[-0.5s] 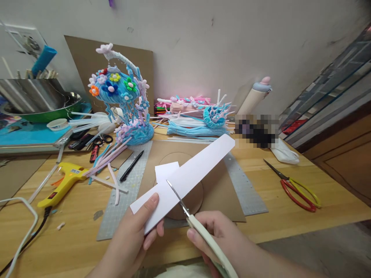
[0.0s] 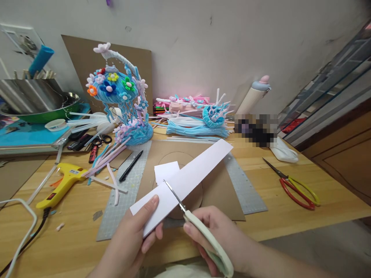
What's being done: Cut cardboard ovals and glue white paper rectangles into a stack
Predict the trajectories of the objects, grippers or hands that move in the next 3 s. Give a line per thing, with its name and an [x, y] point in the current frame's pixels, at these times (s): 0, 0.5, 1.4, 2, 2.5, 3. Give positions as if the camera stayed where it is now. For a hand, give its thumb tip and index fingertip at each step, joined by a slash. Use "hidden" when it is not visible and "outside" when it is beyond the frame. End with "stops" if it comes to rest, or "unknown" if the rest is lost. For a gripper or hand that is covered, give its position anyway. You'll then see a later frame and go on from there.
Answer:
pale green scissors: [194, 222] [208, 199] [223, 185] [228, 186] [229, 199] [210, 207]
long white paper strip: [187, 179] [198, 171] [198, 171] [203, 167] [249, 139] [238, 141]
white paper rectangle: hidden [155, 209] [165, 165] stops
left hand: [161, 195]/[164, 222] [159, 195]/[164, 217] [167, 167]/[159, 156] [188, 190]/[181, 178] [199, 199]/[186, 178] [190, 213]/[185, 189]
right hand: [180, 223]/[196, 242] [195, 208]/[195, 207] [210, 183]/[210, 185] [215, 184]/[215, 185] [216, 191]/[216, 182] [190, 206]/[187, 181]

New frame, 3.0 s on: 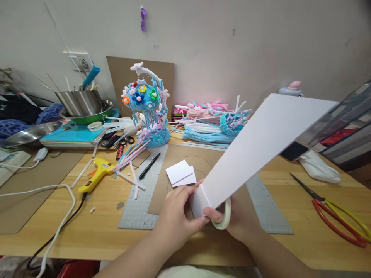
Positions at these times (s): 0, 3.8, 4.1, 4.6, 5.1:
pale green scissors: [224, 215] [254, 197] [251, 205] [246, 204] [281, 200]
long white paper strip: [258, 151] [223, 177] [264, 158] [255, 160] [301, 167]
brown cardboard oval: [186, 188] [186, 188] [186, 188] [186, 188] [195, 189]
left hand: [203, 217]/[199, 193] [186, 225]/[191, 215] [216, 211]/[219, 184] [218, 224]/[211, 177] [185, 213]/[176, 173]
right hand: [204, 210]/[201, 185] [242, 215]/[226, 178] [229, 200]/[224, 177] [219, 204]/[221, 179] [251, 188]/[256, 176]

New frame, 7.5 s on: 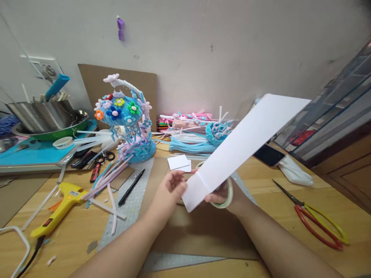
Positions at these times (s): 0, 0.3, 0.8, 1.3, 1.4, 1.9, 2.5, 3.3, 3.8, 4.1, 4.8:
pale green scissors: [224, 195] [216, 214] [223, 211] [222, 213] [217, 213] [212, 240] [213, 237] [212, 240] [212, 238] [211, 237] [221, 216]
long white paper strip: [241, 147] [249, 159] [233, 170] [223, 171] [196, 164] [188, 169] [203, 189] [203, 195] [203, 198] [201, 200] [211, 189]
left hand: [189, 183]/[188, 177] [169, 178]/[189, 179] [186, 190]/[196, 197] [180, 191]/[192, 197] [169, 187]/[177, 189] [169, 187]/[174, 188] [182, 199]/[188, 209] [183, 201]/[189, 212] [184, 203]/[190, 215] [183, 202]/[189, 213] [197, 216]/[198, 226]
right hand: [204, 199]/[196, 171] [196, 213]/[189, 178] [205, 209]/[193, 178] [209, 206]/[198, 191] [223, 225]/[205, 227] outside/[213, 265] [226, 254]/[205, 256] [204, 238]/[209, 259] [204, 233]/[208, 253] [199, 230]/[205, 251] [203, 221]/[208, 218]

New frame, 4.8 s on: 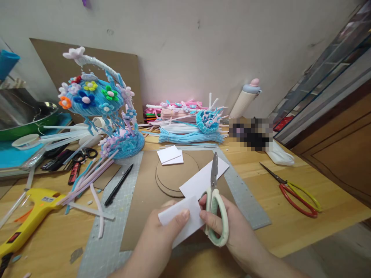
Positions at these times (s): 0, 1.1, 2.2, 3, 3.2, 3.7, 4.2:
pale green scissors: [214, 205] [245, 182] [254, 228] [232, 241] [237, 243] [224, 251] hidden
long white paper strip: [202, 178] [202, 178] [235, 175] [226, 189] [229, 187] [229, 186] [181, 165]
stack of white paper rectangles: [182, 219] hidden [210, 207] [197, 217] [199, 218] [181, 220] [153, 200]
left hand: [190, 208]/[192, 218] [176, 177]/[169, 165] [210, 217]/[203, 196] [208, 237]/[199, 203] [213, 246]/[199, 201] [178, 197]/[196, 219] [157, 183]/[167, 201]
right hand: [196, 213]/[202, 208] [228, 179]/[229, 181] [226, 223]/[214, 182] [205, 236]/[197, 197] [213, 238]/[202, 197] [204, 235]/[190, 191] unknown

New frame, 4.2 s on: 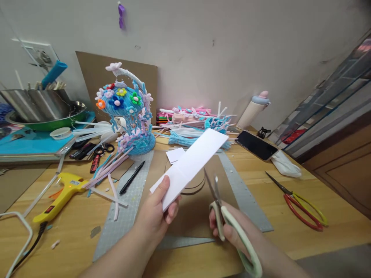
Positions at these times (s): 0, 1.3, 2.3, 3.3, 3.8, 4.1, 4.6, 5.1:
pale green scissors: hidden [223, 224] [222, 226] [245, 184] [251, 175] stops
long white paper strip: [190, 164] [204, 184] [199, 188] [212, 190] [220, 193] [238, 179] stops
stack of white paper rectangles: [165, 189] [181, 198] [181, 199] [172, 189] [164, 178] [179, 169] [186, 178] [193, 173]
left hand: [170, 175]/[177, 192] [184, 187]/[188, 211] [185, 189]/[189, 212] [176, 181]/[176, 205] [167, 172]/[168, 182] [182, 165]/[177, 170] [185, 177]/[179, 174] [182, 161]/[184, 160]

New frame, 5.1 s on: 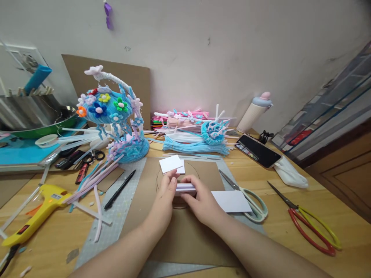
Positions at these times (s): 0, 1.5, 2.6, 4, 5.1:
stack of white paper rectangles: [184, 188] [210, 209] [181, 203] [191, 172] [198, 191]
brown cardboard oval: [179, 201] [180, 224] [181, 235] [176, 219] [193, 228]
left hand: [172, 175]/[177, 171] [157, 208]/[153, 193] [173, 198]/[175, 185] [164, 265]/[172, 195] [173, 264]/[187, 213]
right hand: [185, 194]/[182, 185] [210, 205]/[208, 200] [179, 209]/[176, 204] [195, 171]/[194, 165] [197, 190]/[197, 183]

